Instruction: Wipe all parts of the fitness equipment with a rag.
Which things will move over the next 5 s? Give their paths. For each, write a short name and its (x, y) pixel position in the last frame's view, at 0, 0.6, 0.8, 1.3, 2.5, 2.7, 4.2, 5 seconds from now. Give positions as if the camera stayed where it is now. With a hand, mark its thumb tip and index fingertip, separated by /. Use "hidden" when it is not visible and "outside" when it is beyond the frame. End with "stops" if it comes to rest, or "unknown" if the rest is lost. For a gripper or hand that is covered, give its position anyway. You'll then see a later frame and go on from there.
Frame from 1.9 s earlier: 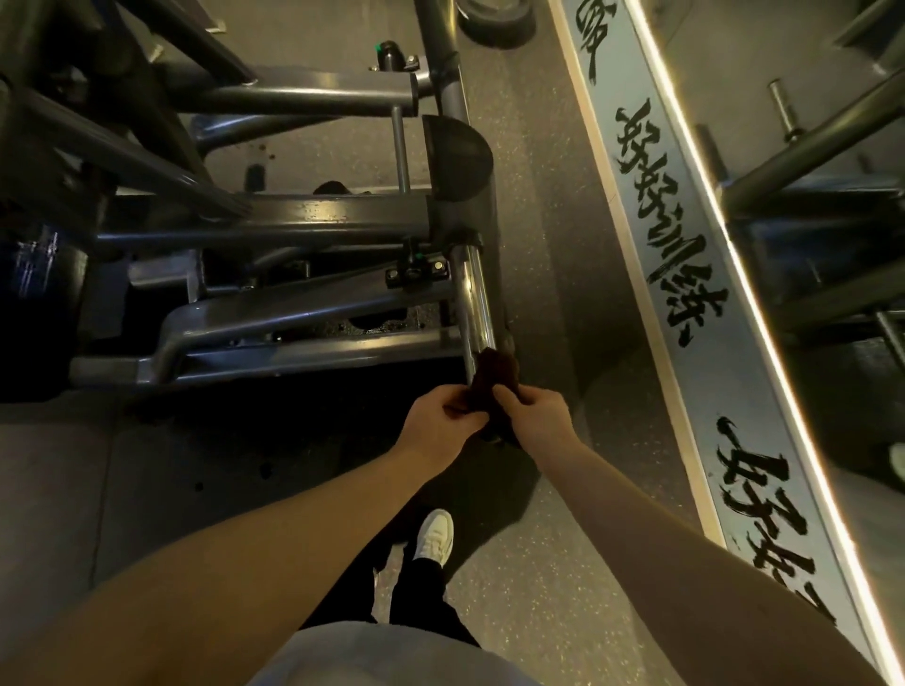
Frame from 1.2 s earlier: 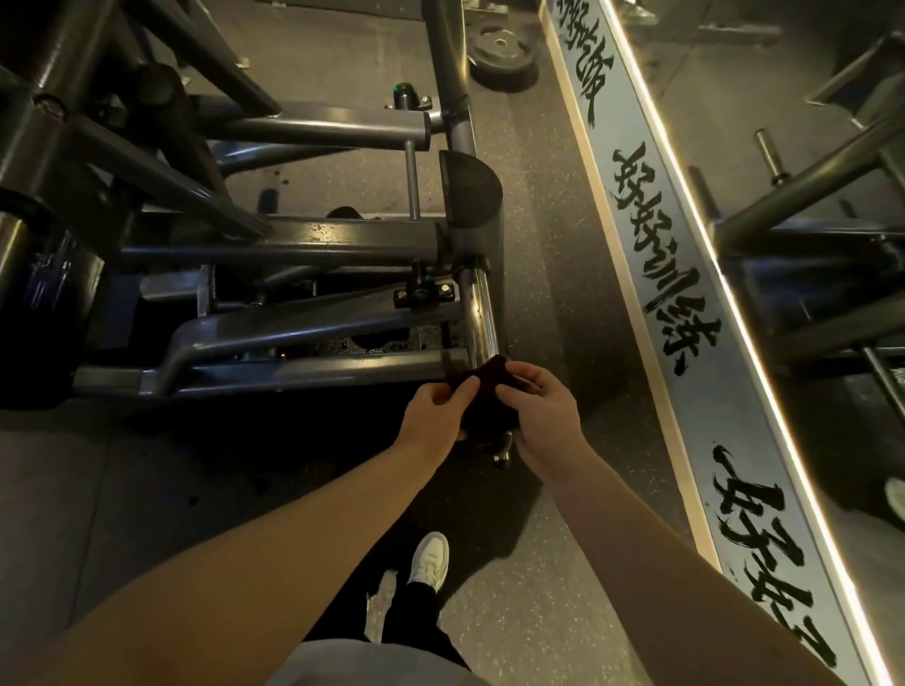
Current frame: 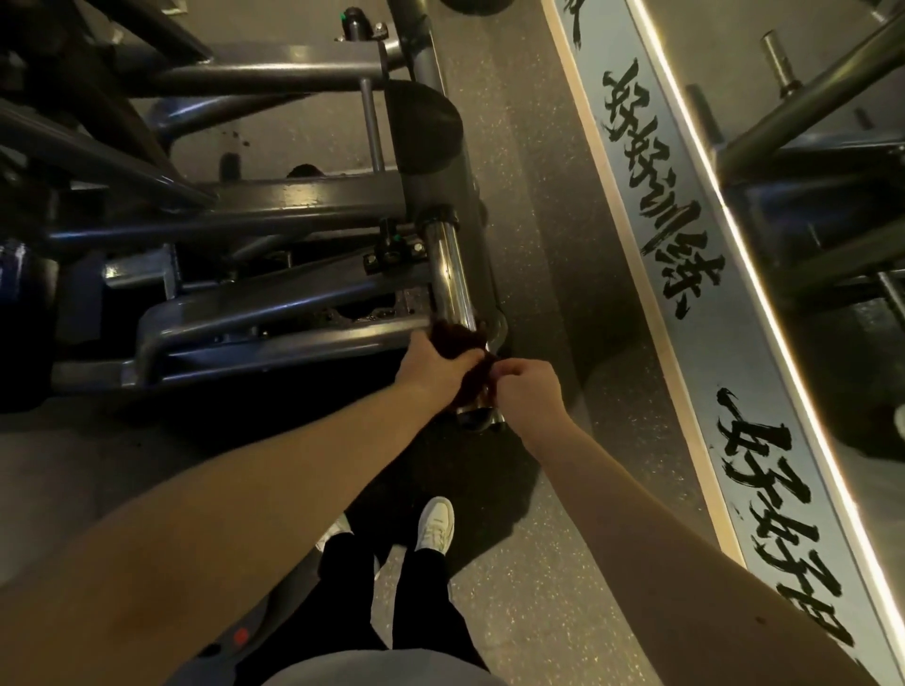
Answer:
dark red rag: (461, 355) (462, 298) (467, 365) (387, 417) (242, 405) (254, 383) (308, 305) (314, 285)
left hand: (478, 352)/(438, 332) (477, 295)/(424, 274) (482, 357)/(436, 339) (399, 392)/(386, 383) (219, 405)/(226, 404) (228, 380)/(232, 382) (281, 300)/(286, 285) (288, 301)/(285, 279)
right hand: (501, 379)/(485, 366) (502, 381)/(486, 367) (505, 391)/(488, 383) (417, 425)/(399, 414) (229, 417)/(242, 399) (240, 395)/(251, 368) (303, 302)/(307, 280) (318, 288)/(304, 270)

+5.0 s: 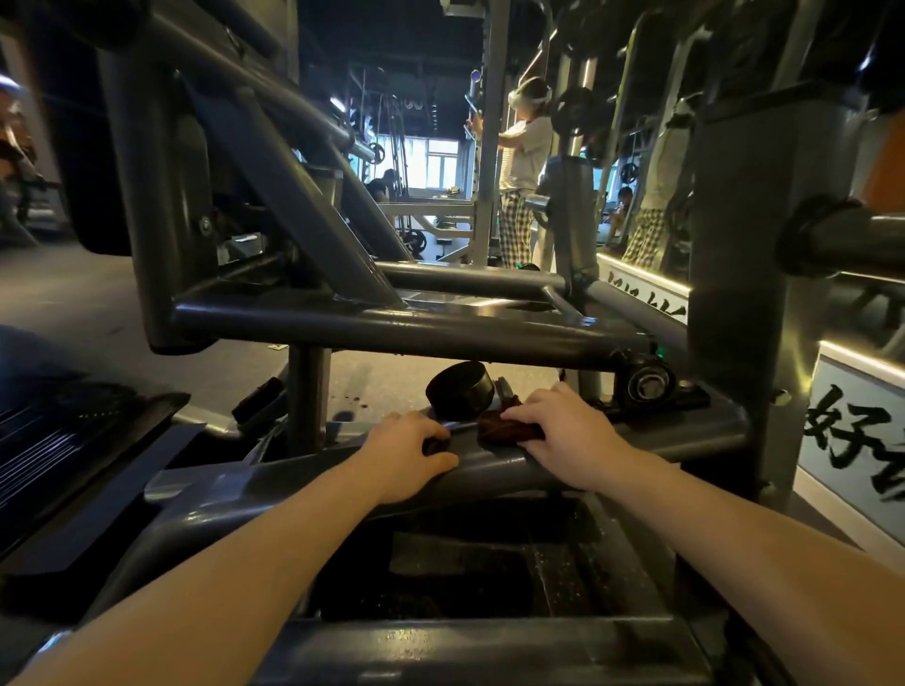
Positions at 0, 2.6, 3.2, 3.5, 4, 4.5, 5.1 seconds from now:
dark red rag: (506, 430) (466, 351) (378, 371) (351, 356) (258, 312) (225, 321) (439, 345)
left hand: (455, 454)/(452, 427) (337, 332)/(333, 301) (387, 361)/(389, 332) (337, 336)/(334, 322) (274, 306)/(243, 314) (230, 302)/(214, 326) (434, 322)/(413, 349)
right hand: (514, 434)/(494, 404) (436, 335)/(485, 328) (412, 314)/(359, 341) (378, 317)/(368, 315) (409, 362)/(405, 319) (418, 365)/(410, 324) (505, 359)/(495, 332)

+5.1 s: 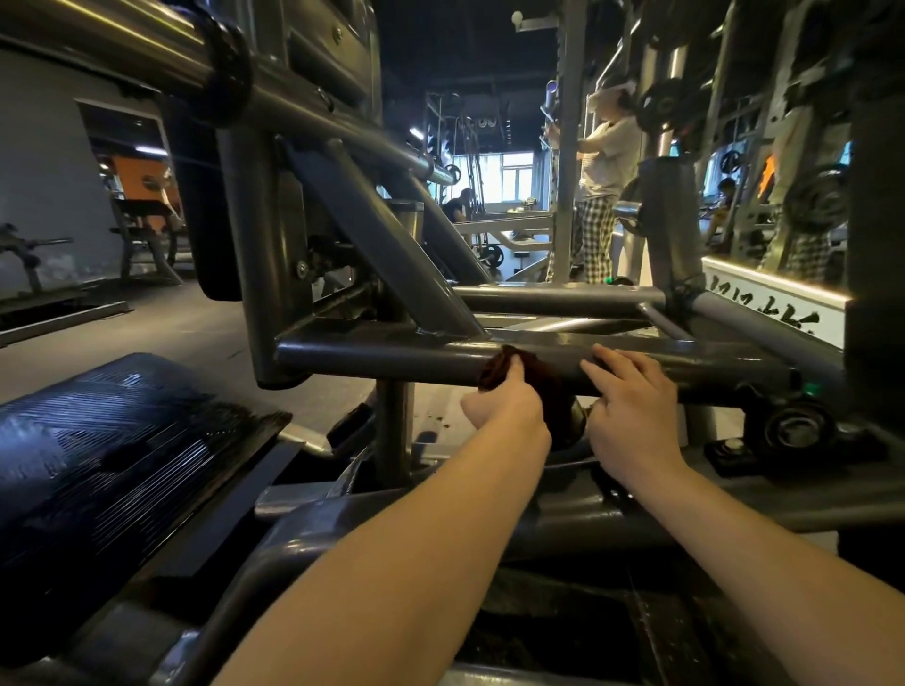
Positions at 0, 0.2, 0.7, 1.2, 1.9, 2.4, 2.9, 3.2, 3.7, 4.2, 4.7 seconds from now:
dark red rag: (526, 379) (438, 373) (531, 384) (548, 374) (490, 333) (539, 341) (561, 345) (594, 458) (776, 557) (875, 509) (881, 511)
left hand: (521, 355)/(498, 382) (430, 338)/(418, 373) (530, 359)/(504, 372) (539, 345)/(538, 341) (437, 349)/(434, 331) (492, 350)/(495, 329) (488, 368)/(492, 339) (556, 446)/(559, 418) (691, 489)/(691, 480) (651, 511)/(634, 464) (583, 522)/(577, 480)
right hand: (603, 396)/(589, 364) (584, 392)/(583, 361) (584, 387)/(573, 359) (565, 359)/(555, 343) (498, 358)/(489, 329) (548, 358)/(545, 335) (574, 348)/(567, 339) (629, 419)/(607, 447) (840, 503)/(816, 488) (781, 515)/(766, 474) (805, 533)/(788, 486)

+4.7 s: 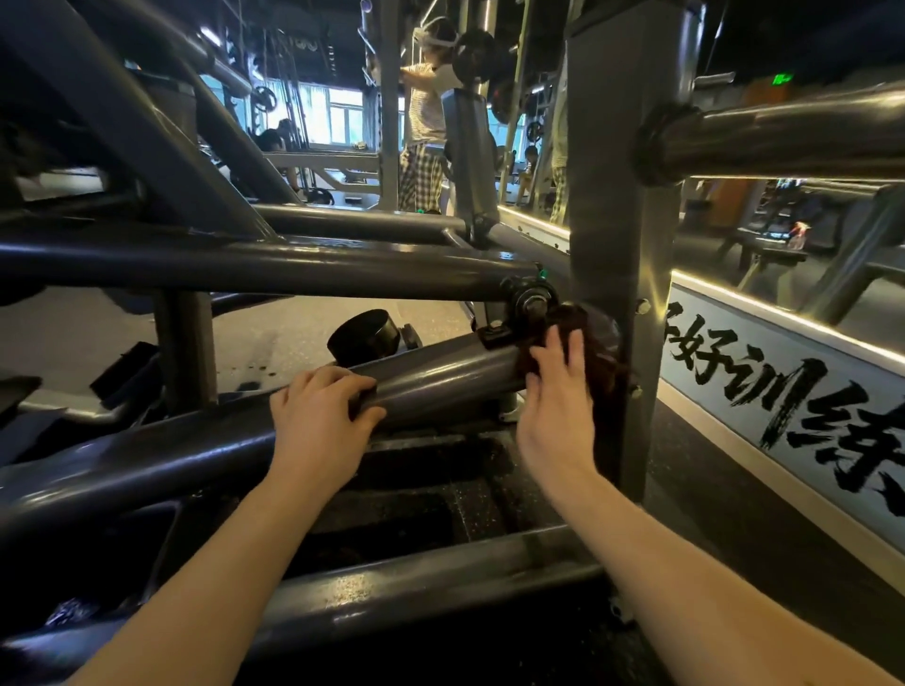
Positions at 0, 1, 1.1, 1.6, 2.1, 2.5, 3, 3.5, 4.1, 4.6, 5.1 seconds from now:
dark red rag: (577, 354) (433, 358) (426, 356) (349, 373) (408, 376) (355, 387) (379, 391) (222, 419) (245, 415) (289, 424) (393, 395)
left hand: (378, 402)/(373, 369) (282, 424)/(276, 395) (272, 426)/(266, 397) (239, 438)/(233, 406) (235, 443)/(229, 406) (201, 453)/(196, 418) (189, 450)/(186, 423) (147, 468)/(135, 435) (105, 477)/(99, 438) (175, 453)/(171, 417) (304, 437)/(297, 395)
right hand: (536, 379)/(528, 348) (418, 352)/(423, 361) (421, 353)/(428, 356) (340, 395)/(336, 374) (393, 372)/(380, 345) (333, 390)/(326, 361) (363, 384)/(362, 355) (180, 454)/(180, 411) (229, 416)/(228, 392) (290, 440)/(280, 390) (357, 440)/(380, 384)

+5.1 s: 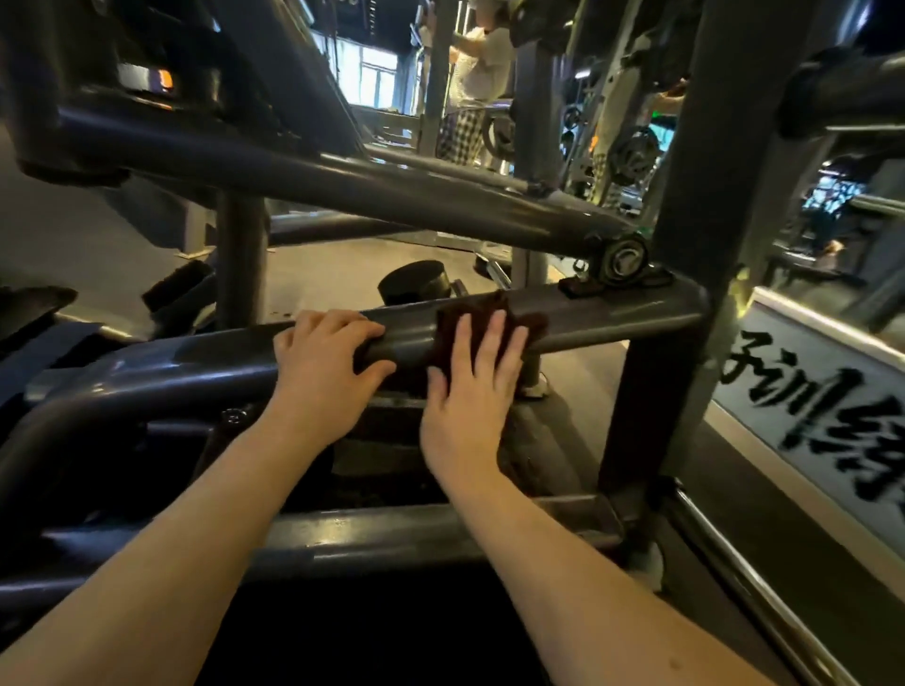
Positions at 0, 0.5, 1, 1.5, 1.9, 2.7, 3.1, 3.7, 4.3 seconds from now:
dark red rag: (478, 330) (596, 341) (415, 372) (309, 400) (387, 396) (290, 341) (423, 305) (496, 309) (264, 342)
left hand: (388, 358)/(382, 317) (408, 358)/(410, 323) (287, 366)/(294, 334) (209, 375)/(212, 348) (265, 329)/(277, 325) (231, 346)/(233, 330) (238, 343)/(240, 327) (307, 340)/(304, 316) (185, 363)/(177, 338)
right hand: (435, 371)/(466, 317) (592, 329)/(659, 332) (422, 356)/(461, 364) (327, 367)/(326, 386) (415, 350)/(402, 370) (279, 346)/(288, 312) (419, 313)/(412, 304) (497, 300)/(504, 279) (255, 339)/(264, 326)

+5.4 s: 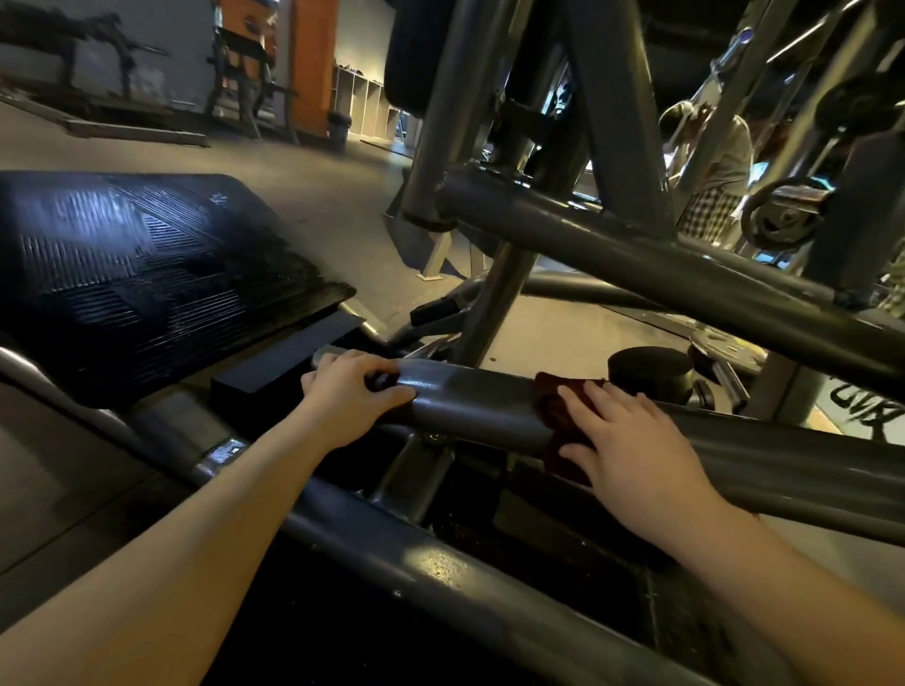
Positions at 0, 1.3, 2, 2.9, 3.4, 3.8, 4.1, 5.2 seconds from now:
dark red rag: (566, 420) (402, 379) (378, 379) (324, 391) (333, 350) (327, 352) (329, 357) (350, 368)
left hand: (409, 384)/(402, 361) (358, 394)/(350, 376) (337, 393)/(332, 383) (306, 377)/(304, 373) (326, 343)/(302, 340) (331, 356)/(321, 338) (329, 356)/(315, 348) (350, 371)/(361, 360)
right hand: (561, 435)/(561, 373) (395, 373)/(401, 348) (370, 417)/(366, 354) (314, 378)/(316, 377) (354, 331)/(339, 320) (345, 352)/(328, 333) (378, 355)/(369, 320) (383, 344)/(377, 350)

